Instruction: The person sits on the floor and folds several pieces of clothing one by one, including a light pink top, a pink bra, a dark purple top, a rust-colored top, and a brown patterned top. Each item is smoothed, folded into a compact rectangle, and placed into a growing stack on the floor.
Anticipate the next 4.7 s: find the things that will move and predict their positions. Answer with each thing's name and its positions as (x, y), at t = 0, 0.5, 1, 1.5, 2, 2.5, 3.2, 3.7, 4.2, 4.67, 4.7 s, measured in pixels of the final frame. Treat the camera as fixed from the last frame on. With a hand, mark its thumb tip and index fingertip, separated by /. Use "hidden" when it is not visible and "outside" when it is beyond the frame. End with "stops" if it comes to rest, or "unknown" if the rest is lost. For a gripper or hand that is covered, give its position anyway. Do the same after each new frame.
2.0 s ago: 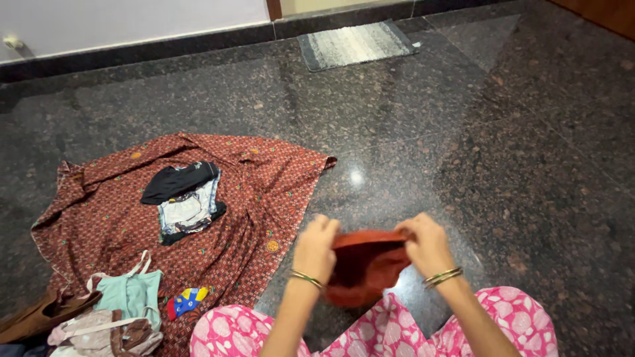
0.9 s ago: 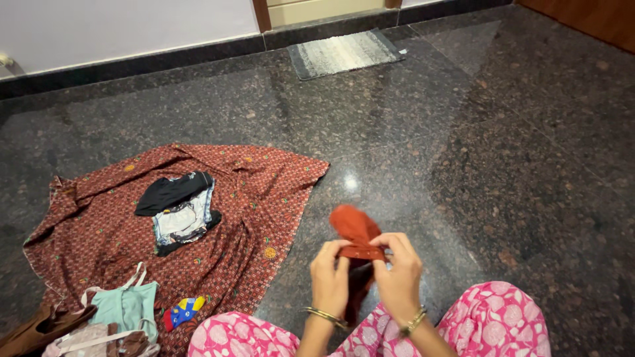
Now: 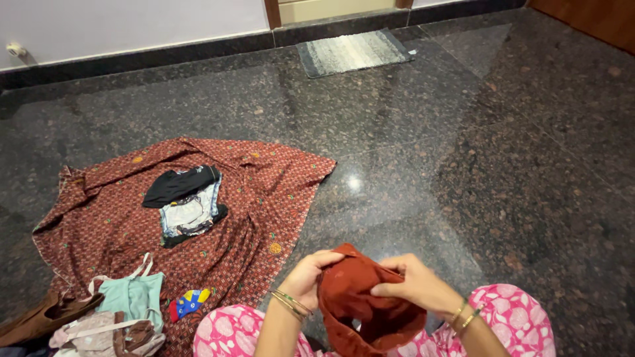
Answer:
rust-colored patterned shorts: (367, 299) (375, 291) (373, 287) (368, 259) (331, 248) (391, 265) (358, 276) (356, 266) (379, 264) (389, 265) (385, 266)
left hand: (340, 256)/(358, 258) (351, 251)/(352, 244) (349, 245)/(360, 250) (315, 227)/(336, 222) (285, 222)/(312, 211) (358, 265)/(348, 242) (301, 236)/(319, 233) (316, 231)/(321, 224) (329, 215)/(319, 214) (338, 252)/(369, 272) (337, 253)/(371, 272)
right hand: (377, 288)/(366, 275) (398, 256)/(361, 257) (394, 246)/(372, 246) (420, 223)/(412, 219) (377, 270)/(371, 272) (362, 244)/(363, 234) (410, 258)/(381, 251) (385, 278)/(356, 273) (404, 239)/(376, 235) (402, 232)/(366, 226) (398, 232)/(362, 229)

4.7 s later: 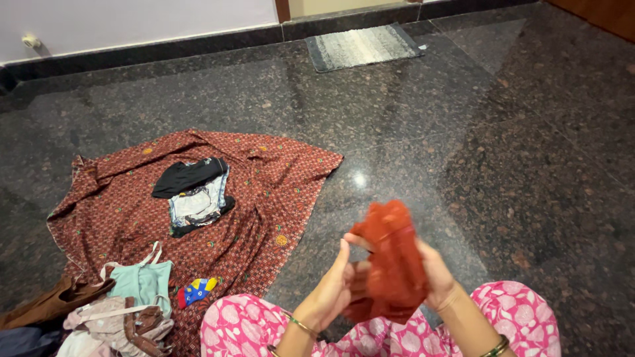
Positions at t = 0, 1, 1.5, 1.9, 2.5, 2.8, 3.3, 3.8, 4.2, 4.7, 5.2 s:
rust-colored patterned shorts: (391, 261) (355, 242) (364, 275) (344, 233) (362, 245) (357, 209) (369, 269) (392, 150) (372, 245) (359, 197) (367, 224)
left hand: (344, 247)/(376, 266) (323, 231)/(315, 219) (361, 228)/(365, 217) (288, 216)/(290, 196) (299, 240)/(298, 227) (293, 195)/(294, 167) (310, 266)/(319, 244) (310, 190)/(314, 164) (308, 196)/(301, 195) (294, 189)/(287, 186) (295, 223)/(325, 208)
right hand: (406, 227)/(369, 223) (388, 236)/(384, 219) (376, 254)/(368, 240) (411, 232)/(413, 224) (430, 216)/(413, 207) (431, 197)/(430, 172) (413, 265)/(416, 256) (431, 204)/(430, 181) (423, 192)/(423, 183) stops

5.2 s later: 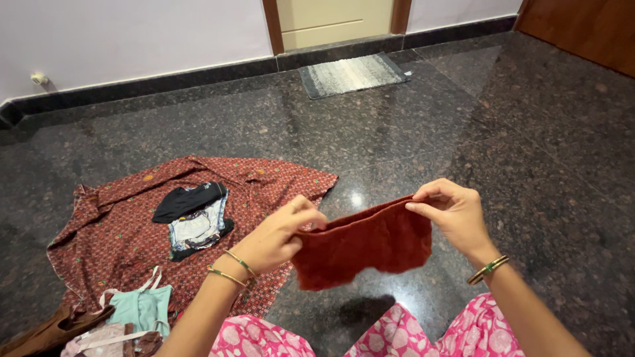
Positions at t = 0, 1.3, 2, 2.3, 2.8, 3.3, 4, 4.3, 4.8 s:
rust-colored patterned shorts: (363, 243) (363, 244) (364, 244) (371, 253) (358, 293) (352, 295) (361, 308) (354, 295) (300, 267)
left hand: (293, 244)/(321, 228) (352, 240)/(360, 209) (333, 233)/(360, 195) (320, 261)/(328, 223) (340, 305)/(339, 284) (360, 327)/(353, 292) (338, 316)/(325, 315) (341, 288)/(325, 284) (283, 255)/(269, 241)
right hand: (413, 206)/(416, 201) (360, 251)/(375, 239) (390, 268)/(386, 252) (418, 240)/(413, 223) (399, 292)/(397, 283) (340, 309)/(348, 279) (357, 310)/(368, 278) (358, 292)/(362, 268) (305, 257)/(308, 225)

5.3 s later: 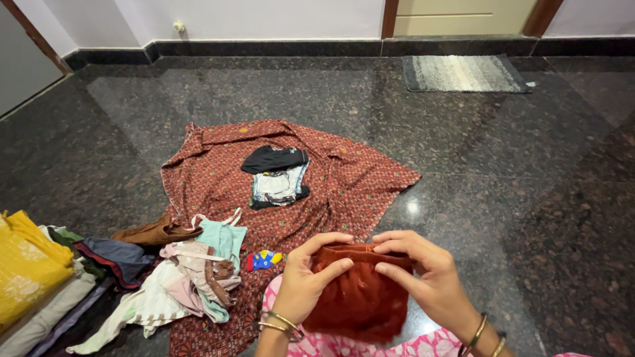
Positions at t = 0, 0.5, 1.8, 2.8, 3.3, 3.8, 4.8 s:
rust-colored patterned shorts: (359, 294) (360, 301) (291, 308) outside outside outside outside
left hand: (349, 265)/(348, 241) (350, 270)/(354, 255) (241, 267)/(257, 264) outside outside outside outside
right hand: (383, 268)/(379, 252) (391, 260)/(393, 256) (358, 269)/(312, 273) outside (244, 312)/(234, 305) (243, 317)/(238, 315) outside/(220, 354)

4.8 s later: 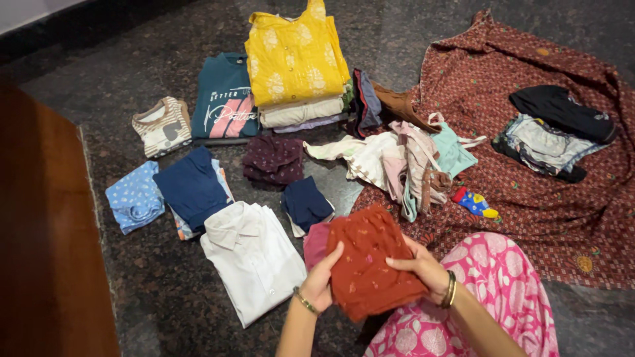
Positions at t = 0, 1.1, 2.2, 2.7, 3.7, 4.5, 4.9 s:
rust-colored patterned shorts: (371, 262) (249, 296) (239, 269) (245, 266) (226, 267) (236, 267) (188, 254)
left hand: (342, 246)/(362, 243) (261, 288)/(289, 273) (259, 270)/(240, 253) (276, 281)/(255, 248) (267, 271)/(247, 237) (267, 292)/(251, 248) (205, 264)/(199, 225)
right hand: (388, 261)/(382, 234) (307, 284)/(295, 239) (353, 264)/(347, 245) (370, 268)/(348, 234) (368, 261)/(357, 234) (372, 258)/(362, 239) (376, 257)/(366, 239)

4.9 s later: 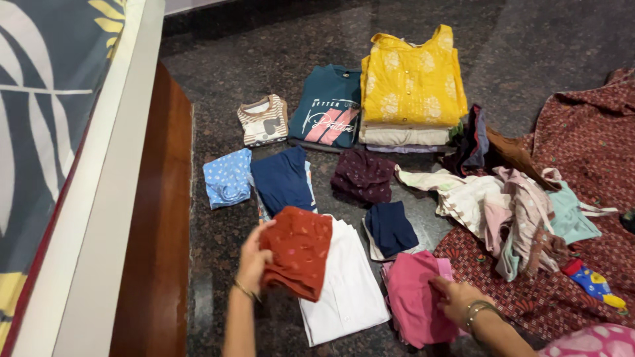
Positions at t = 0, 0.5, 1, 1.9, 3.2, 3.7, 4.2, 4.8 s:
rust-colored patterned shorts: (297, 251) (255, 251) (255, 251) (227, 298) (238, 288) hidden hidden hidden
light blue patterned shorts: (228, 178) (227, 177) (228, 209) (247, 338) (247, 338) hidden hidden hidden
brown and beige patterned garment: (530, 218) (530, 218) (530, 218) (530, 218) (530, 218) (540, 214) outside outside
left hand: (273, 258)/(275, 220) (248, 217)/(243, 181) (252, 255)/(241, 225) (223, 318)/(221, 261) (300, 264)/(291, 247) (505, 264)/(506, 252) outside outside
right hand: (440, 303)/(431, 281) (452, 312)/(443, 289) (463, 308)/(447, 288) (452, 290)/(438, 267) (480, 281)/(478, 261) (524, 235)/(535, 225) outside unknown

